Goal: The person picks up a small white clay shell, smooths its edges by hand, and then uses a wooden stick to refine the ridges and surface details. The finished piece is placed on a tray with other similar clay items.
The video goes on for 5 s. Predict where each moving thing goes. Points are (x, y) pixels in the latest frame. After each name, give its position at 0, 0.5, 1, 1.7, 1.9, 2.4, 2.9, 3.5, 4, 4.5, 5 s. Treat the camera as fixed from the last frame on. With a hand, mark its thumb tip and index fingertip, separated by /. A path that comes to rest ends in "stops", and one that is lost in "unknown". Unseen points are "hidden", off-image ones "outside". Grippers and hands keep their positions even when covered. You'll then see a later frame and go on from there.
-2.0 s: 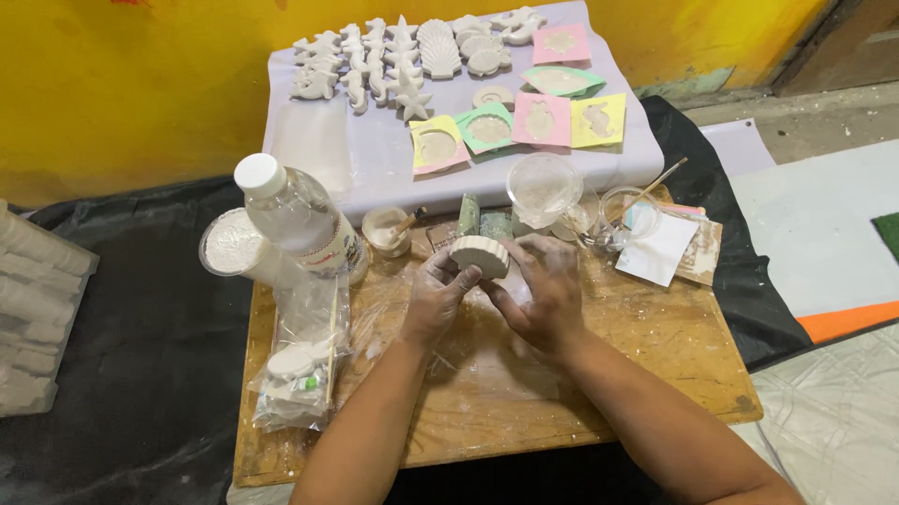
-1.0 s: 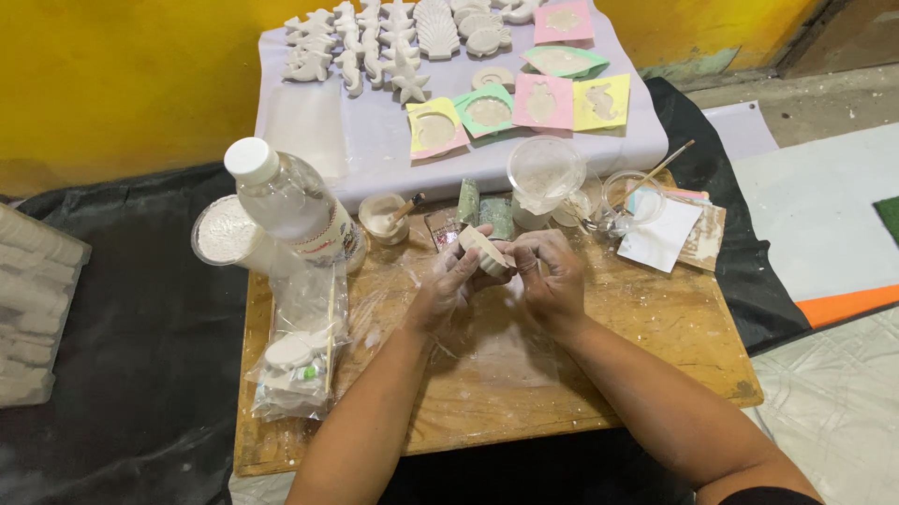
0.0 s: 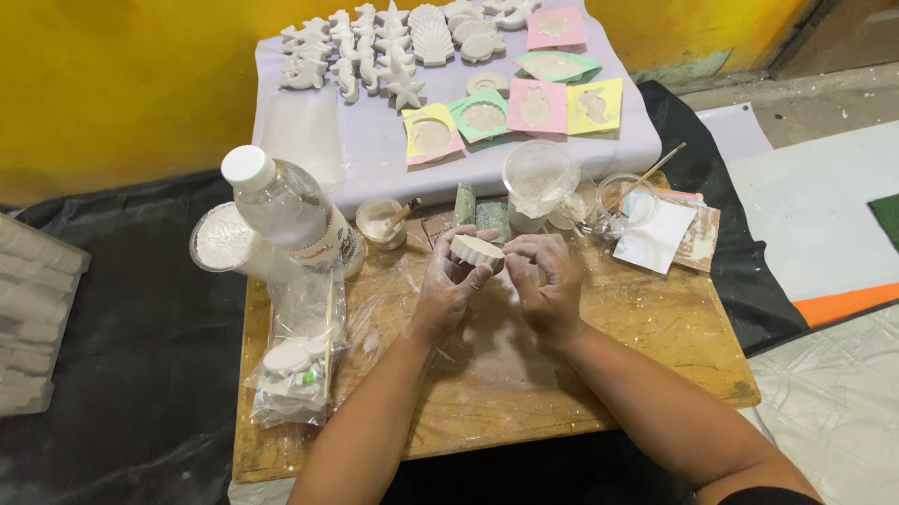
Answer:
white clay scallop shell: (476, 252) (488, 257) (486, 256) (475, 255) (487, 257) (482, 256) (478, 254) (490, 260) (493, 267) (491, 271) (484, 264)
left hand: (486, 268)/(472, 228) (503, 280)/(479, 228) (502, 281)/(482, 226) (445, 250)/(491, 240) (456, 243)/(490, 262) (476, 249)/(484, 243) (468, 244)/(479, 242) (475, 245)/(496, 262) (477, 253)/(483, 291) (449, 241)/(494, 263) (457, 253)/(479, 273)
right hand: (509, 254)/(507, 257) (529, 242)/(519, 252) (523, 245)/(516, 252) (476, 285)/(492, 246) (494, 269)/(501, 255) (486, 277)/(499, 247) (487, 269)/(503, 231) (485, 265)/(501, 236) (496, 250)/(502, 246) (490, 258)/(497, 248) (491, 258)/(498, 243)

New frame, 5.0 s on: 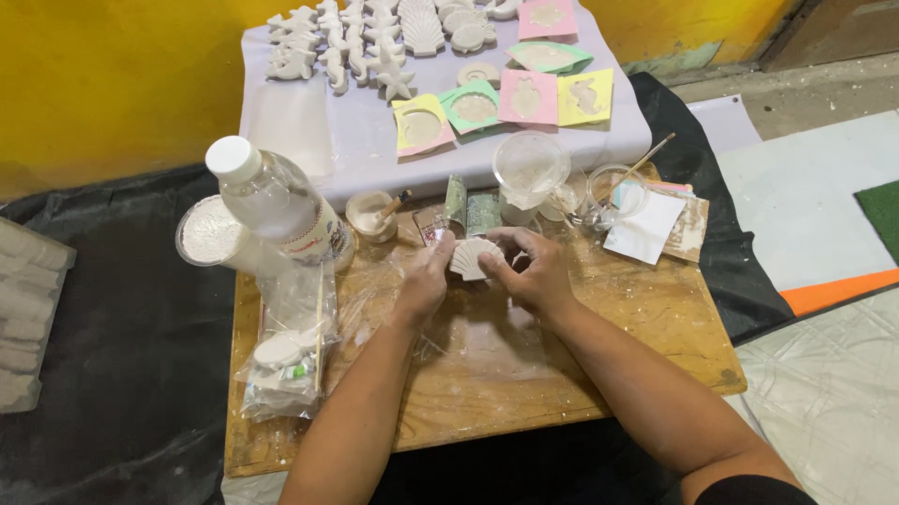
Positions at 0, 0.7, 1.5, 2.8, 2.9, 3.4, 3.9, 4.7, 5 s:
white clay scallop shell: (475, 258) (478, 255) (476, 252) (467, 253) (468, 254) (459, 246) stops
thin wooden stick: (634, 167) (634, 167) (634, 167) (633, 165) (629, 167) (597, 213) (557, 257) (560, 265) (556, 268)
left hand: (448, 247)/(470, 267) (457, 243)/(481, 252) (447, 238)/(466, 248) (475, 261)/(460, 231) (477, 261)/(462, 231) (470, 256)/(453, 227) (469, 255)/(450, 228) (471, 256)/(450, 229) (476, 258)/(453, 228)
right hand: (481, 252)/(488, 236) (477, 254)/(487, 236) (503, 239)/(489, 231) (624, 166)/(648, 155) (625, 161)/(636, 162) (596, 209)/(592, 220) (515, 251)/(505, 248) (513, 249)/(506, 250) (510, 254)/(502, 256)

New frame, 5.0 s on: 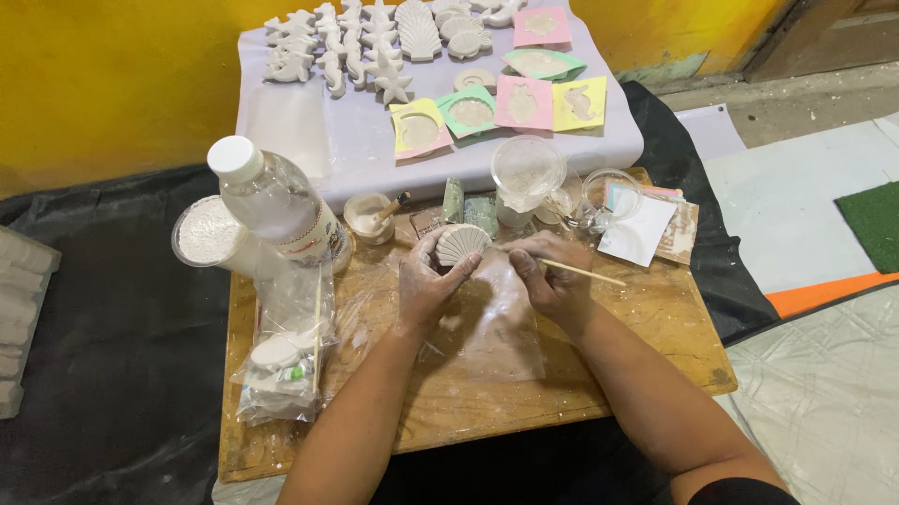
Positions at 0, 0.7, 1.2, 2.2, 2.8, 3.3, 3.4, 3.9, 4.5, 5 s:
white clay scallop shell: (462, 245) (463, 245) (465, 245) (469, 250) (474, 252) (474, 257) (476, 256) stops
thin wooden stick: (556, 265) (566, 250) (551, 266) (556, 262) (546, 269) (536, 279) (547, 275) (549, 276) (539, 284) (543, 283)
left hand: (477, 256)/(454, 226) (479, 266)/(451, 224) (482, 267)/(454, 225) (488, 271)/(461, 223) (481, 274)/(457, 219) (486, 277)/(466, 228) (487, 276)/(470, 229) (493, 283)/(479, 237) stops
right hand: (511, 251)/(503, 253) (522, 235)/(514, 245) (504, 259)/(500, 265) (513, 245)/(502, 240) (498, 262)/(491, 266) (498, 264)/(490, 257) (502, 265)/(493, 261) (505, 270)/(496, 273) (494, 271)/(483, 267) (498, 271)/(486, 270)

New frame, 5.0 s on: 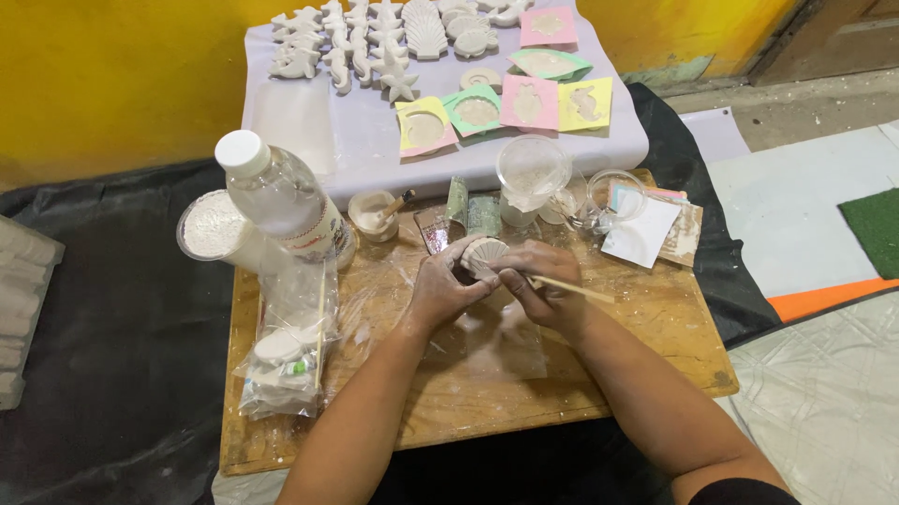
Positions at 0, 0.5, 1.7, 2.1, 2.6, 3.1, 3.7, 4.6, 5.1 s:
thin wooden stick: (546, 281) (542, 278) (545, 272) (560, 267) (555, 269) (559, 259) (570, 245) (556, 243) (551, 246)
left hand: (495, 281)/(485, 235) (497, 281)/(486, 235) (498, 281)/(487, 236) (497, 283)/(483, 235) (492, 282)/(476, 232) (489, 281)/(471, 232) (486, 276)/(469, 231) (484, 266)/(480, 248) (487, 266)/(483, 249)
right hand: (502, 269)/(489, 267) (498, 272)/(486, 270) (507, 257)/(499, 250) (517, 254)/(504, 257) (513, 250)/(505, 249) (519, 253)/(513, 258) (530, 232)/(528, 244) (538, 241)/(527, 254) (537, 240)/(522, 242)

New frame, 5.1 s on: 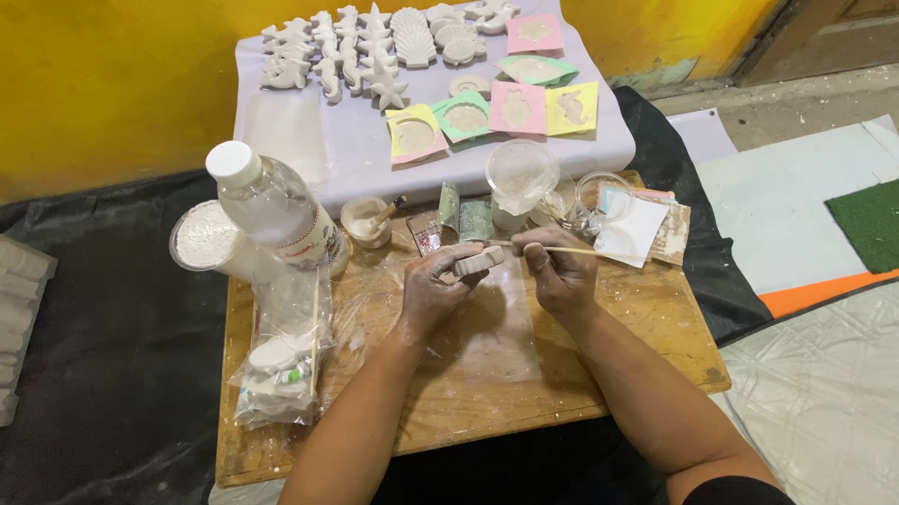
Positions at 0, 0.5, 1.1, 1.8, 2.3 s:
white clay scallop shell: (479, 261) (477, 261) (476, 259) (471, 265) (463, 247)
thin wooden stick: (541, 248) (544, 258) (538, 262) (543, 280) (587, 248)
left hand: (479, 270)/(475, 252) (478, 270)/(476, 253) (476, 273)/(474, 255) (482, 274)/(473, 251) (470, 267)/(453, 245)
right hand: (527, 242)/(512, 245) (502, 264)/(493, 267) (499, 266)/(492, 267) (496, 274)/(486, 273) (557, 232)/(541, 220)

